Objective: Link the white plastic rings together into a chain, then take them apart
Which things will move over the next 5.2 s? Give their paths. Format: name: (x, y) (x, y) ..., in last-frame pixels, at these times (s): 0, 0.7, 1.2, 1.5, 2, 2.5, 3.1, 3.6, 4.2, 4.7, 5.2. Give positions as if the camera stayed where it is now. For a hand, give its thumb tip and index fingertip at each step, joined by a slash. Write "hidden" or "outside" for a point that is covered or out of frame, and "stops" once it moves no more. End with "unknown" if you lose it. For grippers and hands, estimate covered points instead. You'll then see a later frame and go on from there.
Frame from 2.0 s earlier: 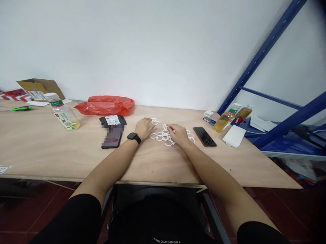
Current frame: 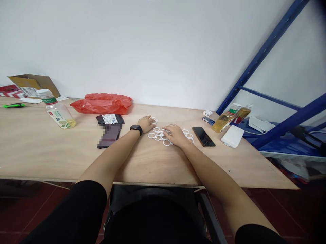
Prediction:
small bunch of white plastic rings: (154, 120) (151, 129) (160, 127) (160, 128) (160, 130) (161, 131) (161, 128) hidden hidden hidden hidden
left hand: (155, 125)/(154, 121) (149, 131)/(147, 132) (158, 131)/(158, 131) (160, 134)/(159, 134) (161, 137)/(159, 137) (160, 136)/(159, 135) (157, 130)/(158, 129) (160, 133)/(156, 131) (159, 131)/(157, 130) (160, 141)/(158, 126) (161, 144)/(158, 127)
right hand: (164, 132)/(161, 129) (163, 133)/(160, 130) (163, 130)/(161, 128) (164, 129)/(162, 124) (162, 132)/(162, 127) (164, 130)/(163, 129) (166, 128)/(165, 128) (160, 134)/(159, 130) (159, 134)/(157, 129) (169, 134)/(173, 125) (166, 142)/(167, 124)

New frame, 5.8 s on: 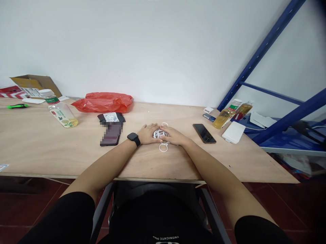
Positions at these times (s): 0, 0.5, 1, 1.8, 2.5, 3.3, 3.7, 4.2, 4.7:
pile of white plastic rings: (161, 135) (161, 139) (162, 139) (161, 146) stops
white plastic ring: hidden hidden hidden hidden (163, 133) (160, 129) (160, 130) (158, 131) (164, 125)
left hand: (162, 142)/(161, 126) (162, 142)/(162, 127) (163, 144)/(165, 132) (162, 137)/(162, 132) (162, 135)/(161, 133) (158, 130)/(160, 126) (157, 130)/(160, 128) (156, 131)/(159, 130) (156, 127)/(159, 123)
right hand: (160, 137)/(157, 129) (162, 133)/(160, 129) (164, 132)/(161, 129) (164, 135)/(162, 136) (165, 136)/(163, 136) (162, 129)/(162, 130) (162, 130)/(161, 132) (160, 133)/(159, 133) (166, 129)/(166, 129)

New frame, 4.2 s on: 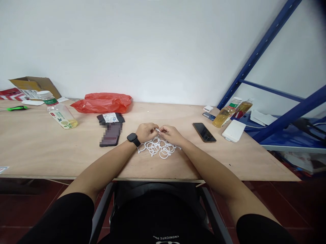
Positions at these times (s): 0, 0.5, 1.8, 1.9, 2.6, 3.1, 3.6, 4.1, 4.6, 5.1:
white plastic ring: (158, 131) (164, 124) hidden hidden hidden hidden hidden hidden (172, 127) hidden
white plastic ring: hidden hidden (159, 128) (159, 128) (158, 129) (159, 129) (158, 130) (158, 130) (175, 121) (168, 127)
left hand: (156, 130)/(159, 130) (156, 127)/(158, 123) (158, 129)/(160, 131) (157, 128)/(160, 130) (156, 130)/(158, 132) (156, 130)/(158, 132) (155, 130)/(158, 133) (155, 130)/(160, 129) (156, 130)/(159, 127) (157, 134)/(156, 135)
right hand: (159, 133)/(159, 133) (165, 128)/(166, 128) (161, 130)/(160, 130) (161, 130)/(159, 130) (161, 130)/(159, 131) (161, 130)/(159, 131) (159, 132)/(158, 134) (160, 133)/(160, 134) (175, 124)/(176, 124) (168, 127)/(169, 126)

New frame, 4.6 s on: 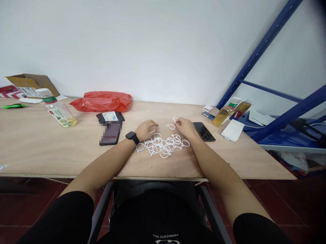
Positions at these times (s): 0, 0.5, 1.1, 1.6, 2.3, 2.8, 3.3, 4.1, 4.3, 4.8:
white plastic ring: (175, 121) (168, 126) hidden hidden hidden hidden hidden hidden hidden hidden
white plastic ring: (157, 136) (156, 137) (156, 132) (156, 131) (164, 129) (172, 124) hidden hidden hidden hidden
white plastic ring: hidden hidden hidden hidden hidden (148, 133) (151, 131) (156, 134) stops
left hand: (156, 129)/(159, 126) (156, 133)/(156, 134) (154, 128)/(154, 128) (154, 130)/(155, 130) (155, 126)/(154, 128) (150, 126)/(150, 128) (150, 130)/(150, 130) (155, 130)/(156, 133) (155, 130)/(156, 134) (157, 130)/(157, 134)
right hand: (175, 123)/(175, 124) (168, 126)/(168, 126) (159, 133)/(155, 130) (160, 134)/(155, 134) (167, 129)/(163, 127) (175, 123)/(171, 121) (172, 123)/(170, 120) (157, 134)/(155, 134) (158, 135)/(156, 134) (160, 134)/(159, 132)

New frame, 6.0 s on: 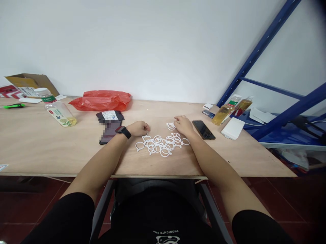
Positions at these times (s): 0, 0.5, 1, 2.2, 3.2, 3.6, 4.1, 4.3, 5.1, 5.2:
white plastic ring: (146, 135) (155, 126) (161, 128) (162, 128) hidden hidden hidden hidden hidden hidden
white plastic ring: hidden hidden hidden hidden (155, 129) (155, 133) (159, 129) (159, 129) (166, 125) (167, 124)
left hand: (145, 132)/(149, 132) (152, 125)/(152, 124) (161, 129)/(157, 132) (161, 127)/(157, 132) (154, 128)/(156, 130) (158, 132)/(158, 133) (160, 129)/(159, 130) (161, 130)/(159, 130) (158, 132)/(159, 130) (157, 135)/(160, 133)
right hand: (176, 122)/(174, 118) (160, 129)/(159, 126) (163, 129)/(159, 129) (166, 126)/(163, 127) (165, 127)/(161, 123) (158, 135)/(153, 134) (162, 129)/(158, 127) (163, 130)/(159, 128) (169, 123)/(165, 120) (170, 123)/(167, 119)

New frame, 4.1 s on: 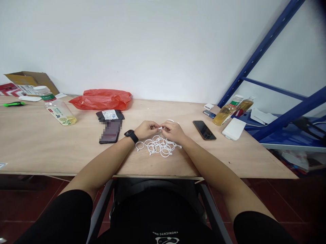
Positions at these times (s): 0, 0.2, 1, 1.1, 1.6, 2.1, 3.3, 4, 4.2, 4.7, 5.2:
white plastic ring: (159, 129) (159, 129) (166, 125) (167, 124) hidden hidden hidden hidden hidden hidden hidden
white plastic ring: hidden hidden hidden hidden (156, 130) (156, 132) (166, 125) hidden hidden hidden hidden
white plastic ring: hidden hidden hidden hidden hidden hidden (162, 140) (158, 126) (160, 127) (162, 128) (162, 129)
left hand: (160, 129)/(160, 129) (161, 129)/(160, 130) (158, 132)/(159, 130) (157, 135)/(161, 133) (156, 130)/(155, 132) (156, 131)/(154, 134) (160, 139)/(161, 139) (159, 124)/(157, 124) (161, 125)/(159, 123) (162, 127)/(159, 130) (163, 131)/(160, 134)
right hand: (163, 129)/(159, 127) (163, 130)/(159, 128) (169, 123)/(166, 119) (170, 123)/(167, 119) (163, 128)/(159, 124) (161, 133)/(156, 132) (173, 123)/(169, 120) (163, 127)/(159, 127) stops

